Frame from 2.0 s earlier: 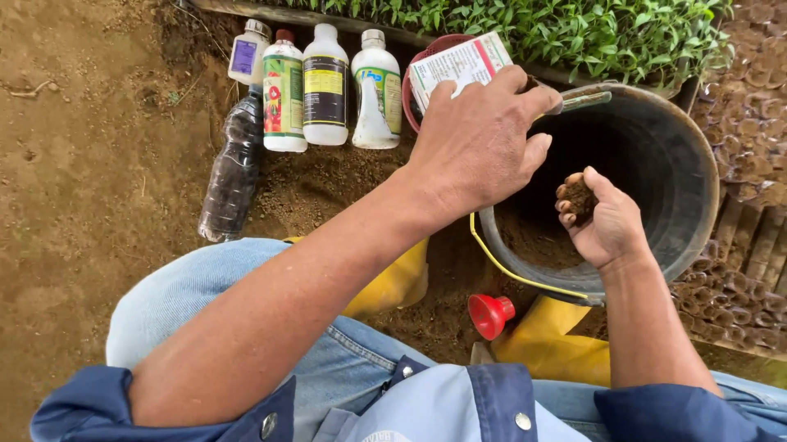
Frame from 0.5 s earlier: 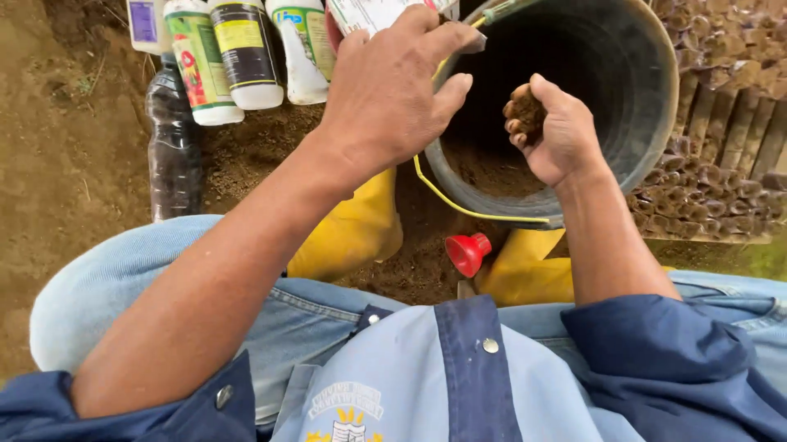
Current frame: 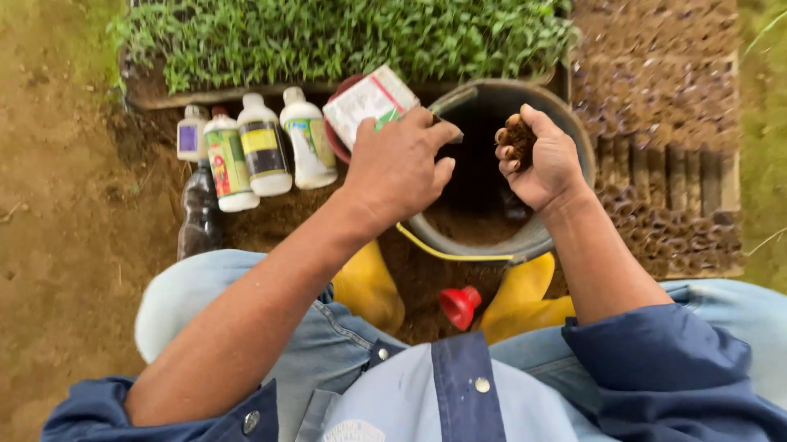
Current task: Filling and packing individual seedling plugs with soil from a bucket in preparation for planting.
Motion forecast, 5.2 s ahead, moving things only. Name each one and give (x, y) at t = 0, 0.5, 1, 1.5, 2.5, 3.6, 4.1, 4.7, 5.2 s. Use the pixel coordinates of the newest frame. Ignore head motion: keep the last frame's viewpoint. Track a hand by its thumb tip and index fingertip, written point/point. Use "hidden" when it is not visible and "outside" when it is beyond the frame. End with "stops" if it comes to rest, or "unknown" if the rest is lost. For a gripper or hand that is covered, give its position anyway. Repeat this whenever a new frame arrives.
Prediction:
small clear plastic seedling bag: (451, 135) (457, 128) (474, 144) (490, 157) (466, 143) (483, 130) (460, 121) (459, 125) (454, 134)
left hand: (452, 161)/(456, 135) (460, 159)/(462, 132) (466, 166)/(476, 149) (479, 175)/(487, 161) (464, 159)/(464, 150) (458, 116)/(494, 130) (437, 85)/(476, 127) (439, 95)/(477, 138) (435, 102)/(470, 137)
right hand: (525, 108)/(511, 125) (553, 88)/(537, 109) (536, 66)/(526, 96) (539, 65)/(534, 107) (498, 151)/(469, 141) (475, 141)/(472, 120) (507, 108)/(499, 61) (510, 114)/(474, 69) (501, 128)/(460, 88)

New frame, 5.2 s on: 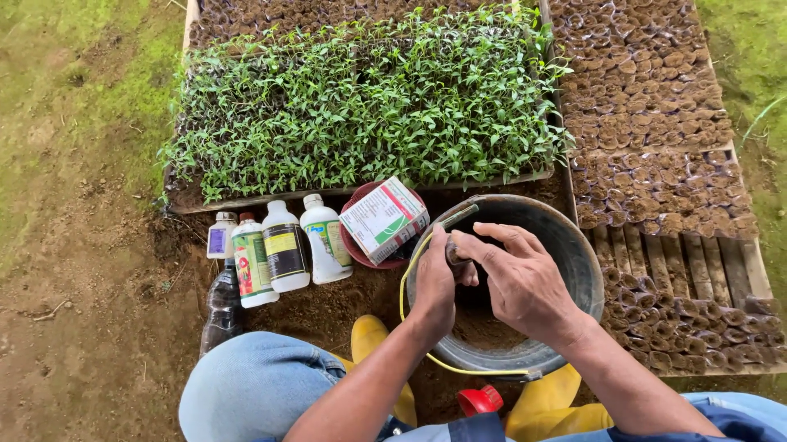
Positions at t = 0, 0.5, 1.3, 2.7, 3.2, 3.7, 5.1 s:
small clear plastic seedling bag: (456, 254) (448, 242) (440, 248) (494, 278) (476, 258) (479, 258) (602, 252)
left hand: (437, 226)/(472, 257) (429, 218)/(461, 241) (423, 221)/(454, 241) (482, 248)/(502, 272) (464, 232)/(481, 254) (464, 229)/(489, 250) (486, 251)/(503, 256)
right hand: (497, 261)/(455, 233) (486, 273)/(483, 264) (457, 323)/(461, 325) (517, 234)/(510, 272) (482, 264)/(467, 254) (474, 266)/(464, 257) (596, 257)/(577, 249)

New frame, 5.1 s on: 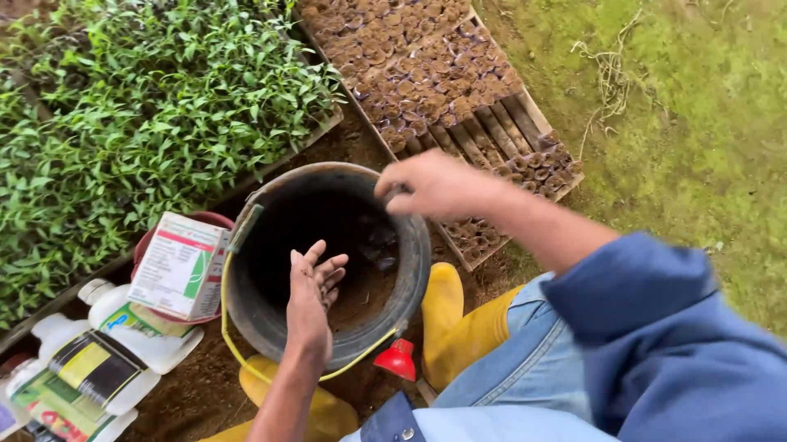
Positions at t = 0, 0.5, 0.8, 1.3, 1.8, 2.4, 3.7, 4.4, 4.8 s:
small clear plastic seedling bag: (396, 194) (537, 131) (531, 144) (539, 148) (548, 142) stops
small clear plastic seedling bag: hidden hidden hidden hidden hidden hidden (316, 236) (274, 222) (269, 220)
left hand: (291, 258)/(324, 241) (284, 260)/(308, 248) (291, 248)/(309, 242) (307, 255)/(314, 247) (310, 251)/(317, 241) (360, 276)/(353, 247) (283, 292)/(266, 264) (269, 236)/(279, 243) (258, 233)/(271, 232)
right hand: (392, 204)/(377, 202) (532, 138)/(528, 128) (530, 150)/(524, 136) (545, 151)/(529, 144) (573, 132)/(548, 113) (475, 126)/(468, 127) (323, 232)/(333, 230) (294, 192)/(292, 207) (272, 223)/(266, 219)

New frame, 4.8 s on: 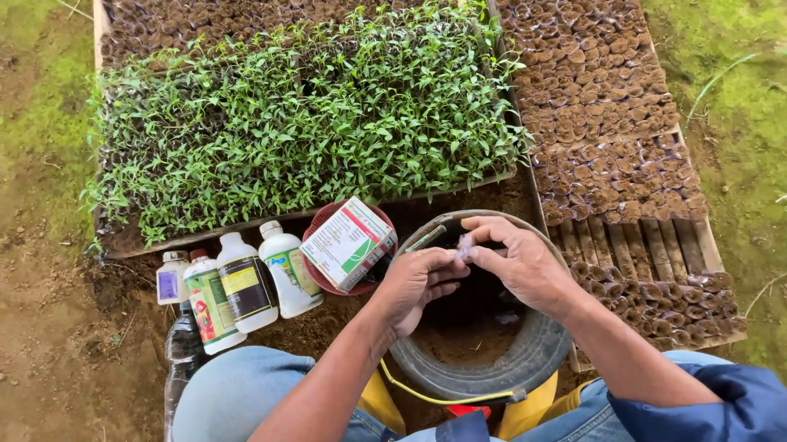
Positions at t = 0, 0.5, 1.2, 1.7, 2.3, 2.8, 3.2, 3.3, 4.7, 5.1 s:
small clear plastic seedling bag: (466, 248) (459, 237) (461, 243) (461, 245) (466, 246) (451, 229) (441, 237) (445, 241) (451, 271) (480, 293)
left hand: (454, 255)/(461, 258) (449, 251)/(456, 225) (455, 251)/(456, 248) (458, 266)/(464, 242) (465, 266)/(467, 234) (452, 253)/(448, 224) (445, 264)/(447, 232) (445, 267)/(448, 235) (451, 300)/(451, 285) (471, 315)/(480, 300)
right hand: (470, 252)/(463, 246) (469, 245)/(476, 243) (473, 242)/(473, 243) (476, 248)/(477, 248) (477, 245)/(479, 245) (464, 261)/(461, 247) (445, 298)/(454, 285) (432, 300)/(439, 289) (502, 242)/(492, 263) (511, 226)/(501, 256)

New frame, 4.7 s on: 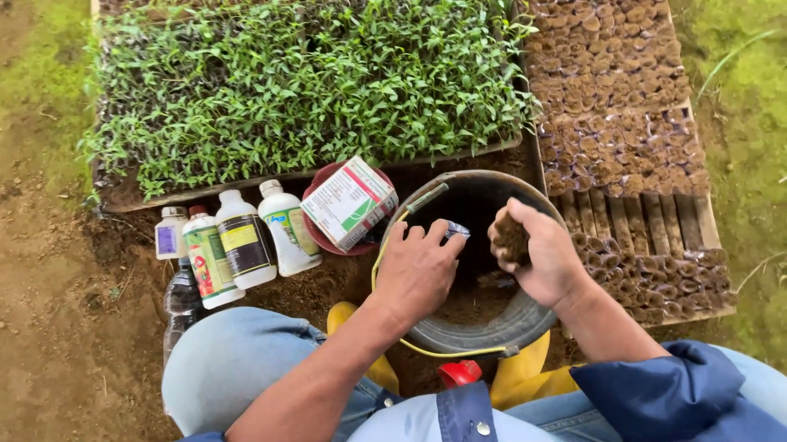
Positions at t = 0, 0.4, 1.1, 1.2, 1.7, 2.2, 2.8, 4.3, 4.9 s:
small clear plastic seedling bag: (455, 231) (482, 253) (479, 252) (477, 251) (466, 233) (449, 228) (444, 225) (468, 238) (455, 236)
left hand: (453, 260)/(454, 244) (472, 274)/(482, 259) (470, 273)/(482, 261) (469, 273)/(478, 262) (464, 258)/(462, 252) (452, 251)/(450, 240) (448, 252)/(448, 235) (462, 261)/(470, 248) (455, 258)/(457, 249)
right hand: (508, 201)/(496, 222) (519, 182)/(507, 211) (508, 195)/(499, 230) (501, 208)/(479, 211) (497, 229)/(467, 237) (463, 268)/(456, 269) (437, 317)/(451, 299) (487, 224)/(466, 224) (489, 232)/(461, 239)

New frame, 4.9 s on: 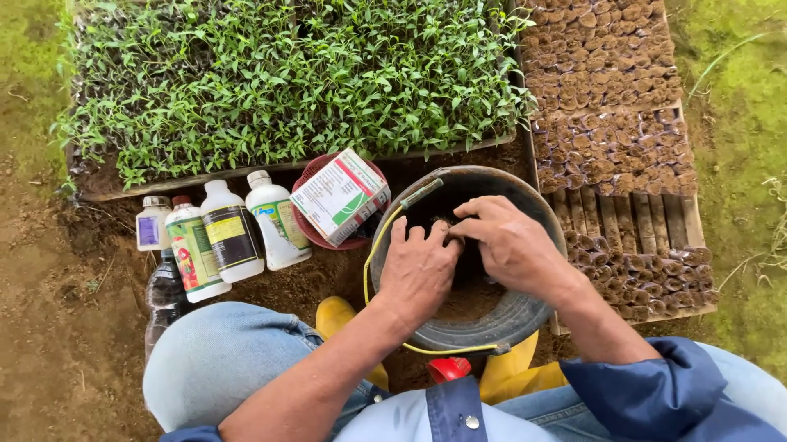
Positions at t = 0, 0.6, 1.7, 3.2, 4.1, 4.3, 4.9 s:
small clear plastic seedling bag: (450, 233) (451, 237) (444, 228) (430, 218) (412, 211) (408, 210) (413, 216)
left hand: (449, 256)/(451, 246) (452, 253)/(451, 246) (419, 203)/(454, 217) (411, 183)/(448, 221) (399, 185)/(432, 204) (396, 189)/(424, 203) (401, 193)/(429, 206)
right hand: (484, 231)/(456, 237) (454, 247)/(427, 224) (439, 233)/(440, 210) (469, 222)/(435, 188) (421, 306)/(429, 293) (423, 311)/(430, 308) (461, 206)/(458, 239)

